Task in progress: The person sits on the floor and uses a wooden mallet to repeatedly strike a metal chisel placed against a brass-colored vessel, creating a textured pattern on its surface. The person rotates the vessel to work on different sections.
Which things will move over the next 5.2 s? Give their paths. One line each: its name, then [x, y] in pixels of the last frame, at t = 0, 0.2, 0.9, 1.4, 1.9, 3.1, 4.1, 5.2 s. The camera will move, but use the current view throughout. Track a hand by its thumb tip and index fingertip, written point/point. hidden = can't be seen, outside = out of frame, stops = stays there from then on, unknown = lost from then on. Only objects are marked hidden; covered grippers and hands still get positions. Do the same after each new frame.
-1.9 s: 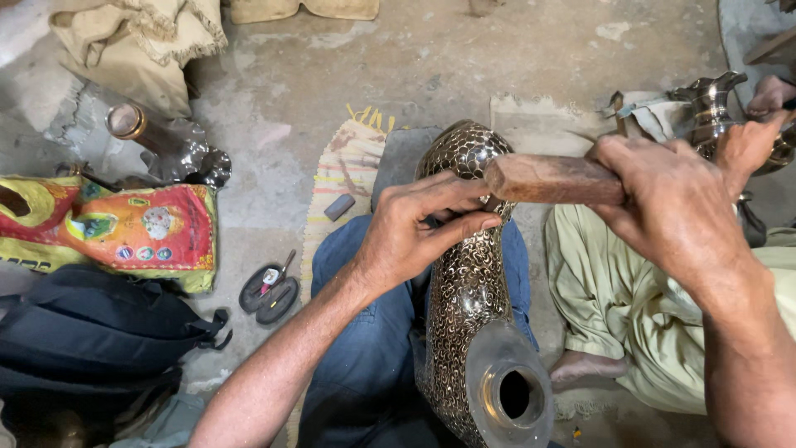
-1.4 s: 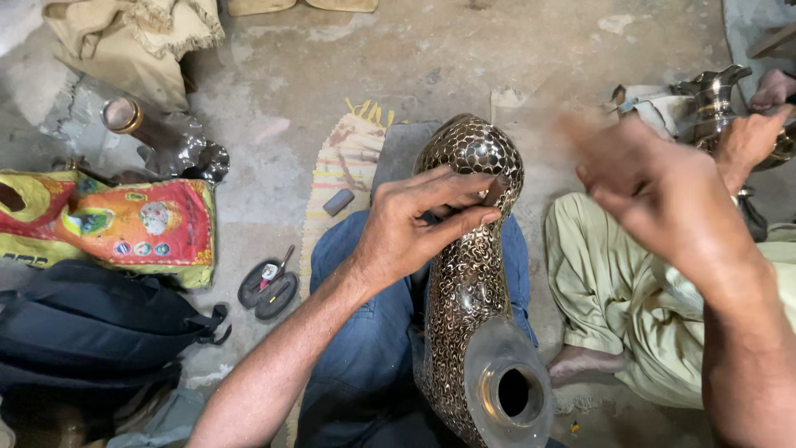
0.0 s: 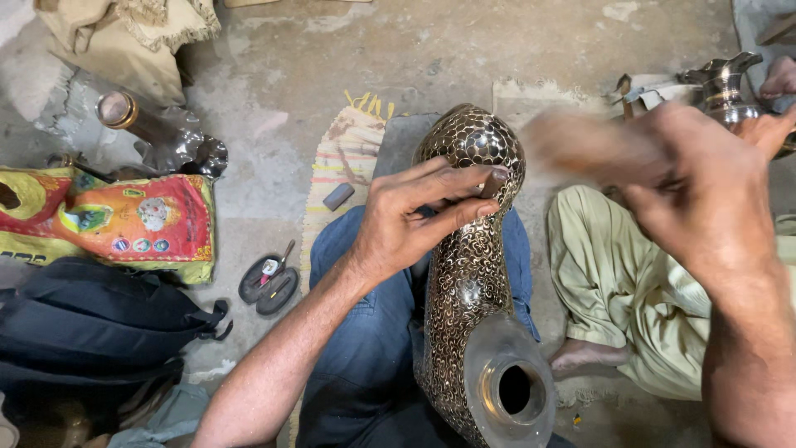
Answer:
wooden block mallet: [603, 149] [593, 163] [670, 112] [673, 132] [712, 138] [692, 131] [553, 166] [564, 226]
small metal chisel: [491, 185] [490, 185] [491, 186] [490, 185] [491, 183] [485, 181] [408, 148] [448, 251]
black and brass patterned vessel: [471, 271] [471, 270] [469, 270] [467, 268] [466, 267] [466, 265] [461, 262] [479, 310]
left hand: [486, 211]/[486, 170] [482, 209]/[483, 172] [481, 210]/[482, 169] [481, 209]/[483, 167] [476, 208]/[484, 165] [474, 203]/[478, 163] [414, 175]/[400, 154] [460, 279]/[448, 239]
right hand: [616, 178]/[636, 154] [606, 178]/[626, 152] [619, 185]/[643, 157] [612, 169]/[636, 151] [639, 149]/[672, 138] [608, 177]/[636, 150] [580, 194]/[592, 155] [561, 255]/[578, 227]

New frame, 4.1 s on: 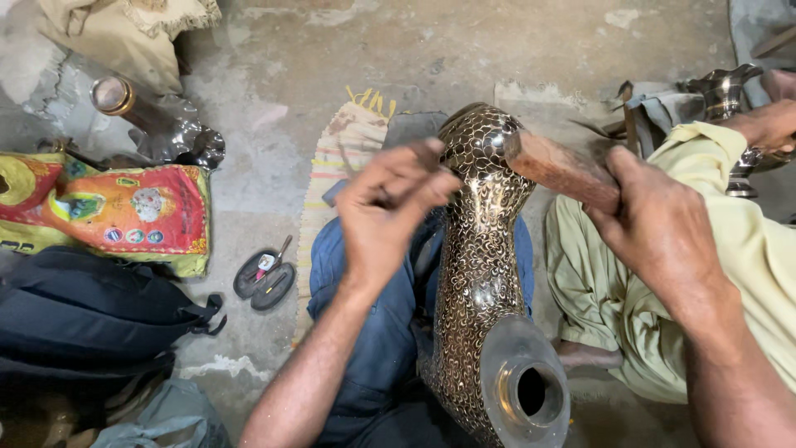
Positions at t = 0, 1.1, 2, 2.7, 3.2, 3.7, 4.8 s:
wooden block mallet: [570, 174] [576, 233] [574, 241] [563, 252] [523, 309] [510, 278] [520, 236]
small metal chisel: [433, 152] [470, 256] [472, 249] [512, 282] [462, 333] [468, 337] [475, 332]
black and brass patterned vessel: [481, 268] [499, 315] [499, 316] [507, 324] [482, 349] [468, 351] [472, 351]
left hand: [436, 178]/[424, 158] [482, 284]/[471, 244] [485, 279]/[474, 239] [519, 306]/[512, 268] [477, 355]/[462, 323] [475, 360]/[458, 322] [482, 361]/[471, 318]
right hand: [594, 203]/[609, 165] [572, 262]/[590, 235] [582, 276]/[598, 245] [571, 280]/[587, 253] [536, 336]/[537, 290] [537, 286]/[528, 241] [523, 277]/[516, 240]

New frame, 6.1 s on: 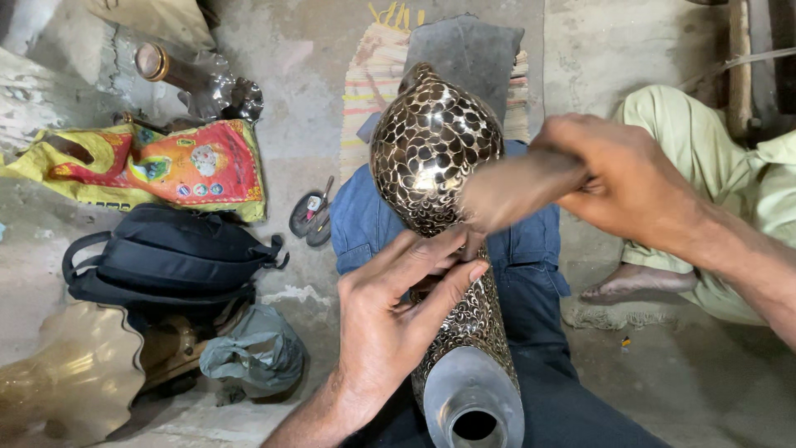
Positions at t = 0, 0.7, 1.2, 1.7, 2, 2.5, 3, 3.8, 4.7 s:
wooden block mallet: [525, 187] [564, 147] [553, 188] [567, 157] [558, 178] [578, 143] [565, 195] [543, 202] [542, 201]
small metal chisel: [471, 245] [479, 246] [483, 247] [485, 248] [485, 248] [487, 249] [488, 251] [514, 256] [458, 277]
black and brass patterned vessel: [458, 261] [450, 265] [453, 264] [454, 265] [453, 264] [454, 263] [455, 262] [491, 271] [482, 270]
left hand: [476, 273]/[461, 231] [480, 278]/[473, 228] [481, 281]/[475, 234] [483, 285]/[479, 233] [482, 284]/[480, 235] [483, 284]/[482, 235] [483, 285]/[482, 239] [518, 286]/[513, 246] [482, 289]/[458, 269]
right hand: [541, 186]/[542, 163] [558, 191]/[570, 173] [559, 196]/[563, 176] [557, 188]/[569, 180] [555, 188]/[562, 172] [554, 187]/[559, 175] [553, 197]/[559, 176] [563, 227]/[557, 174] [601, 209]/[561, 151]

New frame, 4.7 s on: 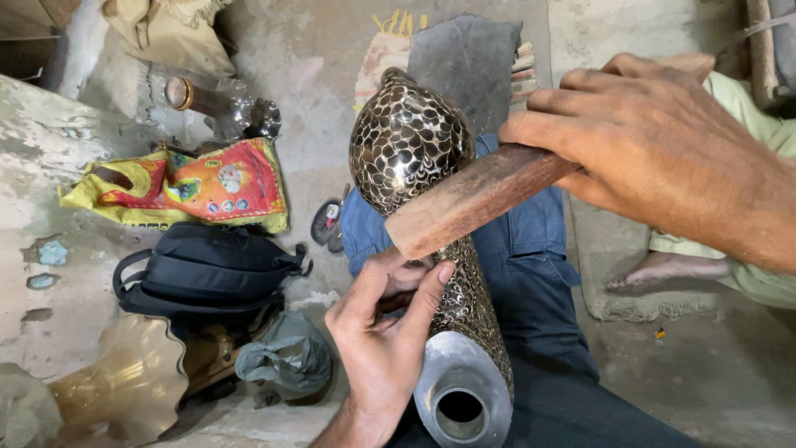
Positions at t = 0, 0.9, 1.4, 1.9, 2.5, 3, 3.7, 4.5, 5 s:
wooden block mallet: [504, 187] [480, 169] [483, 166] [478, 170] [494, 188] [481, 182] [480, 133] [483, 167] [489, 194]
left hand: [444, 274]/[420, 256] [441, 273]/[419, 277] [441, 273]/[419, 262] [440, 275]/[417, 272] [439, 272]/[418, 258] stops
right hand: [563, 189]/[515, 137] [553, 181]/[503, 127] [547, 175]/[520, 116] [549, 189]/[506, 134] [551, 177]/[520, 133] [531, 182]/[489, 113] [543, 187]/[507, 130] [552, 183]/[503, 129] [548, 180]/[503, 117]

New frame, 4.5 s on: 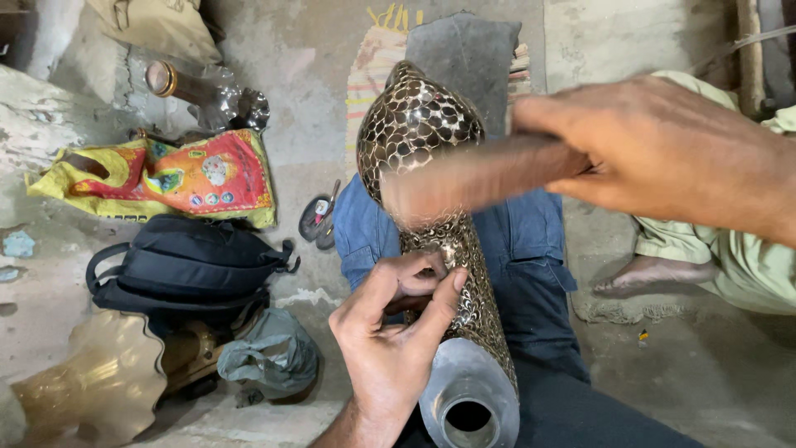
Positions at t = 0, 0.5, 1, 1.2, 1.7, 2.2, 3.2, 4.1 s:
wooden block mallet: [498, 172] [502, 200] [510, 191] [508, 192] [507, 203] [504, 179] [487, 185] [487, 156]
right hand: [567, 191]/[520, 134] [564, 187]/[520, 121] [555, 187]/[520, 131] [555, 187]/[518, 140] [569, 197]/[539, 146] [567, 196]/[523, 146] [531, 187]/[504, 119] [517, 200]/[488, 136]

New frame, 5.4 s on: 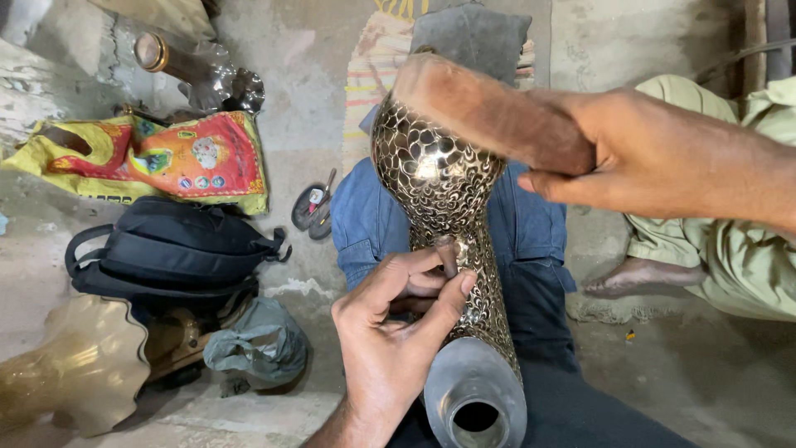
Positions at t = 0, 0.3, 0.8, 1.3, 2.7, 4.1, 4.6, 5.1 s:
wooden block mallet: [504, 118] [510, 201] [508, 179] [541, 100] [546, 193] [545, 223] [551, 223] [610, 157]
small metal chisel: [448, 258] [451, 263] [451, 255] [452, 253] [479, 247] [489, 248] stops
left hand: [464, 282]/[448, 258] [464, 278]/[446, 260] [465, 280]/[450, 262] [464, 279]/[450, 250] [478, 279]/[477, 242] [488, 282]/[492, 238] stops
right hand: [546, 200]/[521, 132] [569, 205]/[528, 148] [551, 201]/[528, 151] [564, 186]/[540, 143] [564, 233]/[565, 178] [563, 230]/[568, 214] [551, 235]/[552, 199] [562, 235]/[560, 212]

